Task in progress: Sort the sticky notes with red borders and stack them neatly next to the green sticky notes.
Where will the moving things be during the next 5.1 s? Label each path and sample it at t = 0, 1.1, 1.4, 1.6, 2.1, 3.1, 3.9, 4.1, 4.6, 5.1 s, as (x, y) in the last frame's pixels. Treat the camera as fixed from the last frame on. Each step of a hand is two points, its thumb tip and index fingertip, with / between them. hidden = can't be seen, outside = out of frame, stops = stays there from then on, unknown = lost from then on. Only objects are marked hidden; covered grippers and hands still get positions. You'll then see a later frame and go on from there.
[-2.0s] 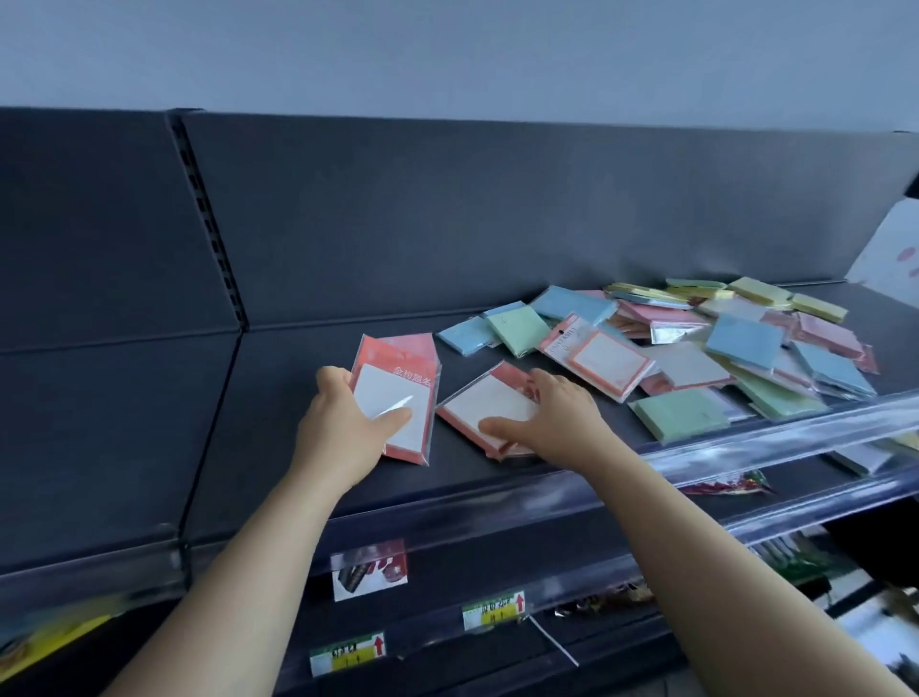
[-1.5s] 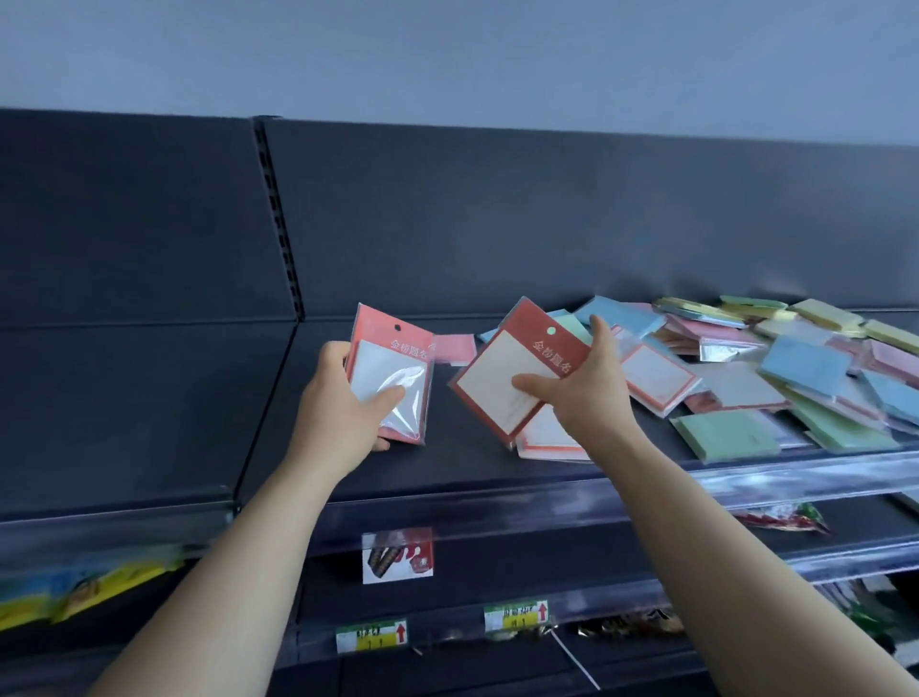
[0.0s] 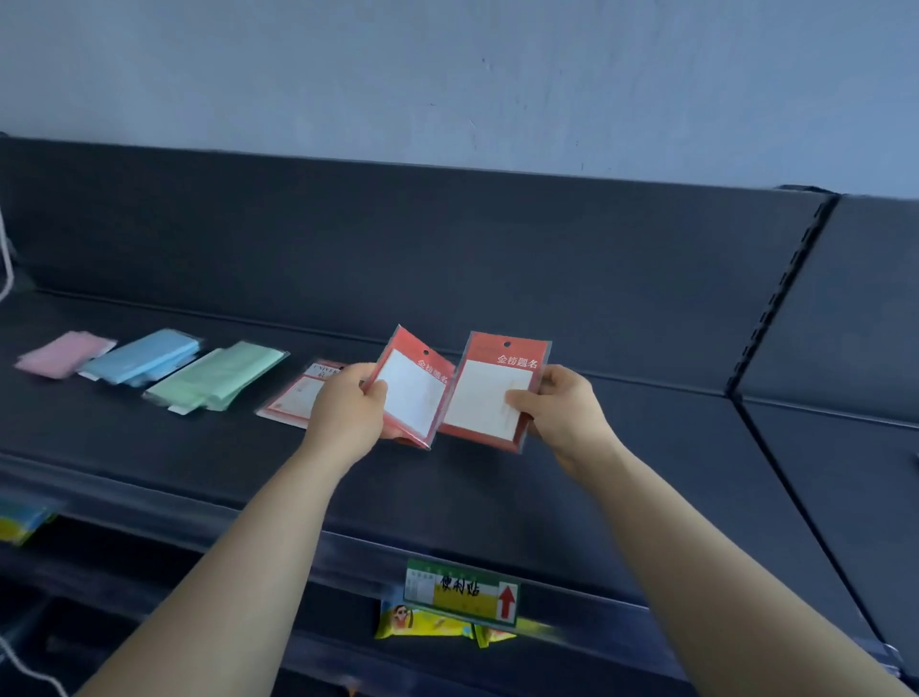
white sticky note pack with dark red backing: (411, 387) (394, 414) stops
white sticky note pack with dark red backing: (495, 391) (433, 388) stops
red-bordered University sticky note pack: outside outside outside outside outside outside outside (877, 504) (497, 459) (305, 422)
red-bordered University sticky note pack: outside outside outside outside outside outside outside outside (609, 413) (428, 390)
left hand: (375, 379)/(392, 373) (398, 373)/(396, 369) (495, 403)/(492, 395) (592, 434)/(587, 421) outside outside outside (895, 511)/(871, 492) (479, 506)/(474, 458) (253, 434)/(261, 417)
right hand: (513, 397)/(515, 379) (479, 380)/(486, 376) (574, 418)/(579, 394) (680, 461)/(685, 431) outside outside outside outside (687, 454)/(682, 429) (459, 412)/(461, 391)

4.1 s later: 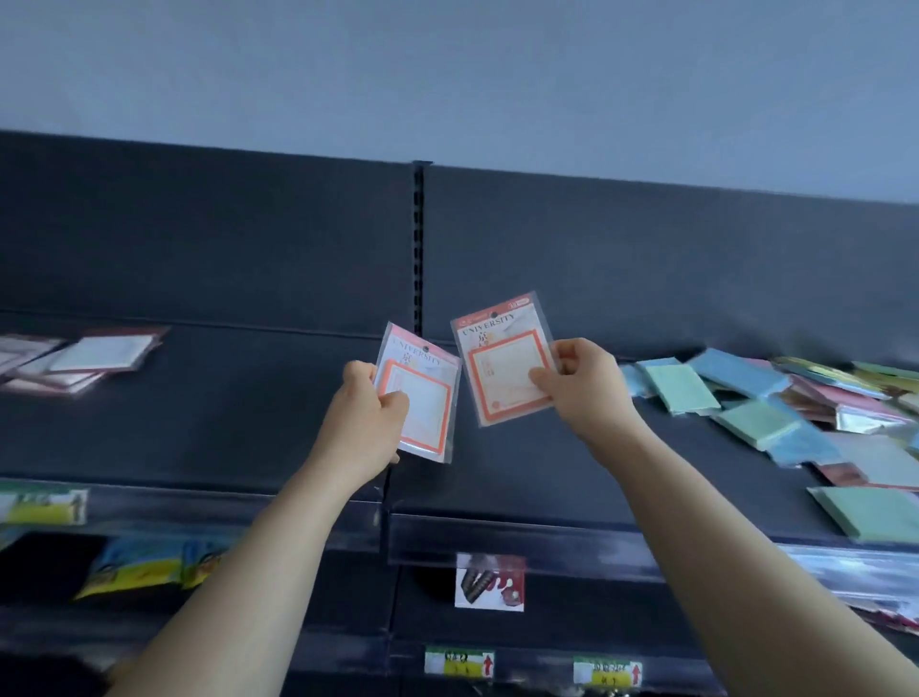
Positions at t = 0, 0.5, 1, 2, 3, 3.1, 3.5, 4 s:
red-bordered University sticky note pack: (418, 394) (94, 385) outside (38, 373) (8, 379) (8, 379) (8, 379) hidden
red-bordered University sticky note pack: (505, 359) (225, 346) (72, 344) (49, 336) (1, 345) stops
left hand: (390, 389)/(385, 379) outside outside outside outside outside/(21, 337) (194, 366)/(220, 363) (446, 376)/(445, 383)
right hand: (538, 367)/(540, 354) (227, 360)/(231, 342) (57, 351)/(69, 334) (42, 322)/(46, 328) (64, 354)/(86, 361) (94, 356)/(125, 356) (292, 399)/(318, 404) (548, 427)/(566, 434)

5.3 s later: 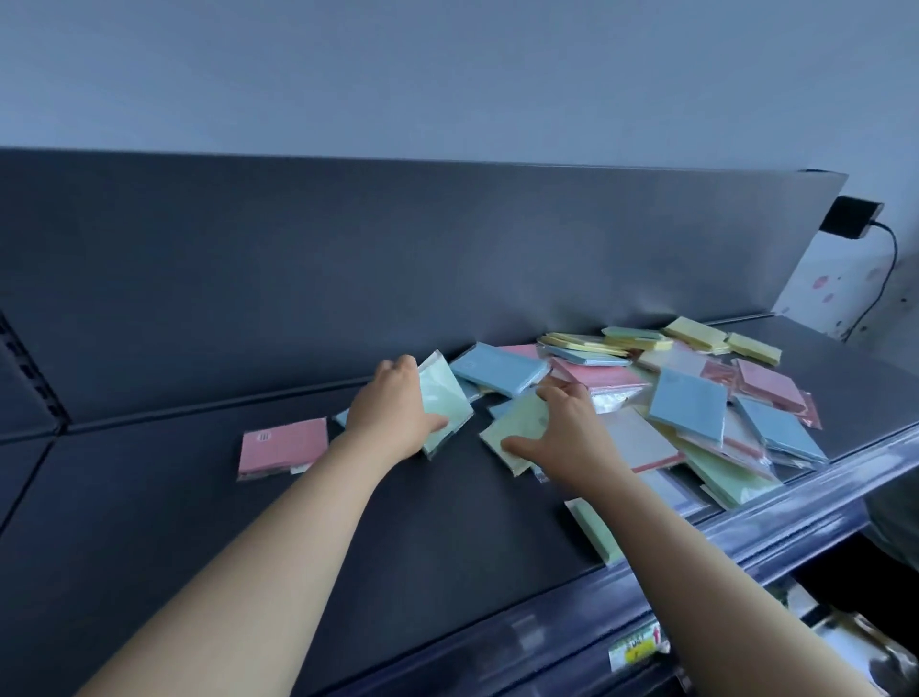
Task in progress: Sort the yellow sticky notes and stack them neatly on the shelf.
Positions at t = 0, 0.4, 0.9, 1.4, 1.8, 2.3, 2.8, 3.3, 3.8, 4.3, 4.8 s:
green sticky note pad: (441, 400) (340, 409) outside hidden hidden hidden hidden hidden hidden hidden hidden
green sticky note pad: (518, 430) (438, 409) (129, 477) outside hidden hidden hidden hidden hidden hidden hidden
left hand: (444, 412)/(410, 385) (315, 408)/(306, 363) outside unknown
right hand: (509, 437)/(536, 388) (444, 404)/(446, 386) (136, 472)/(135, 450) outside unknown

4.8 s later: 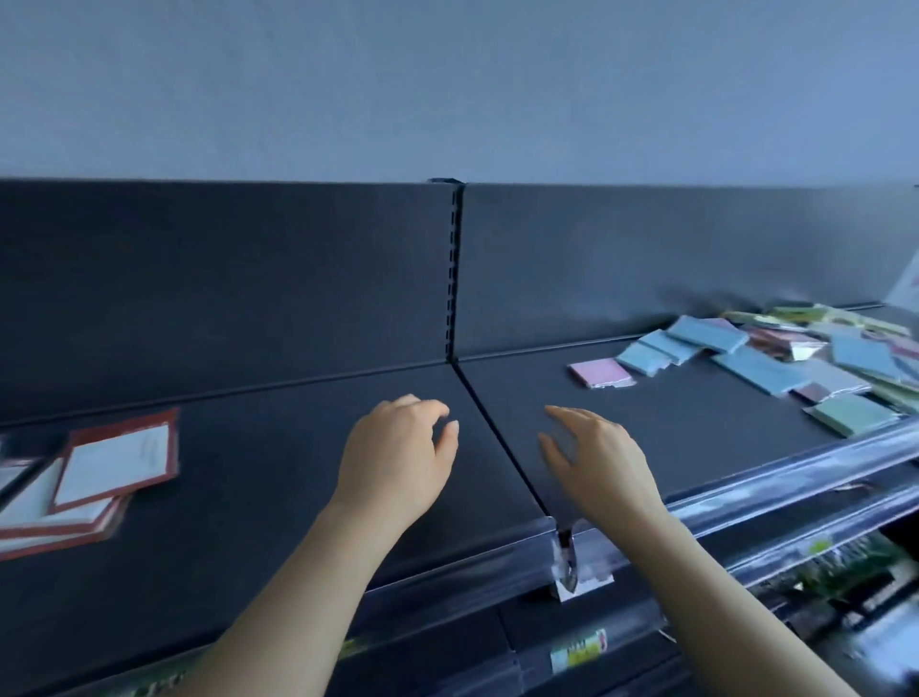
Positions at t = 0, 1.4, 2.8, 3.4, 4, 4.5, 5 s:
small blue sticky note pad: (643, 358) (634, 342) (459, 399) outside outside outside outside
small blue sticky note pad: (671, 346) (665, 355) (512, 369) (185, 473) outside outside outside
left hand: (453, 410)/(450, 403) (627, 351)/(617, 336) (439, 422)/(439, 385) outside outside outside outside
right hand: (546, 428)/(548, 412) (703, 361)/(682, 364) (538, 364)/(532, 348) (209, 463)/(189, 441) outside outside outside

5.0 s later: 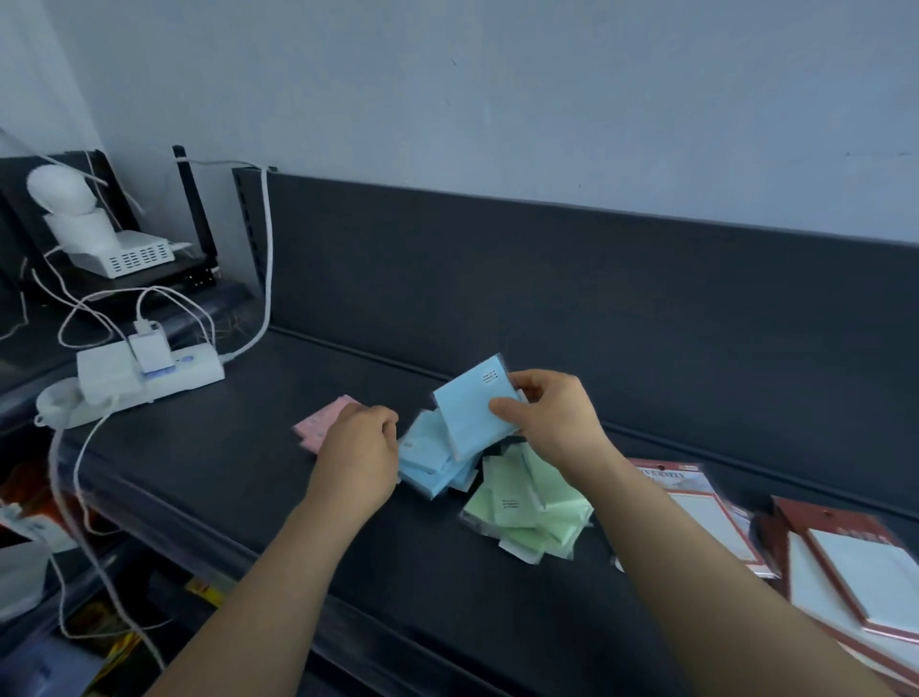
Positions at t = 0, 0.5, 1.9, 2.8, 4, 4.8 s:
small blue sticky note pad: (478, 407) (443, 429) hidden hidden hidden (424, 430)
left hand: (381, 414)/(394, 417) (382, 411)/(392, 397) outside outside outside outside
right hand: (496, 398)/(494, 385) (464, 419)/(476, 428) outside unknown

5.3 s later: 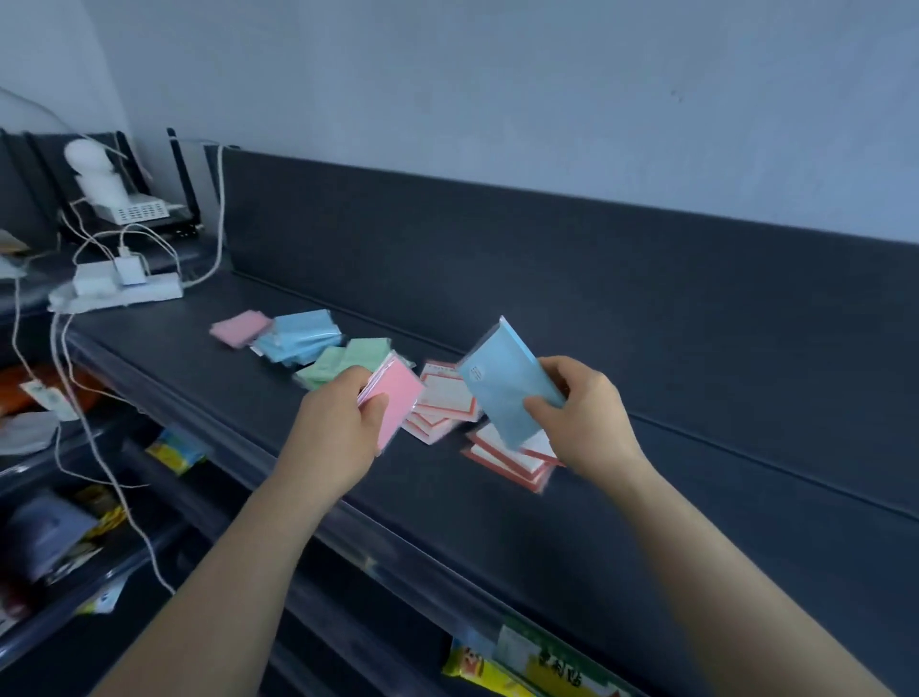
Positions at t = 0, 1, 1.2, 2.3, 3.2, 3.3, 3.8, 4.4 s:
pink sticky note pad: (391, 398) (224, 300) (235, 315) (200, 301) hidden hidden hidden hidden
large blue sticky note pad: (510, 382) (282, 298) (283, 308) (278, 307) hidden hidden hidden hidden
left hand: (377, 391)/(370, 406) (212, 294)/(219, 300) (228, 304)/(232, 311) (358, 328)/(375, 322) (828, 539)/(822, 519) (902, 551)/(895, 529) outside outside
right hand: (541, 399)/(524, 372) (318, 310)/(321, 296) (316, 319)/(323, 324) (427, 361)/(444, 356) outside outside outside unknown

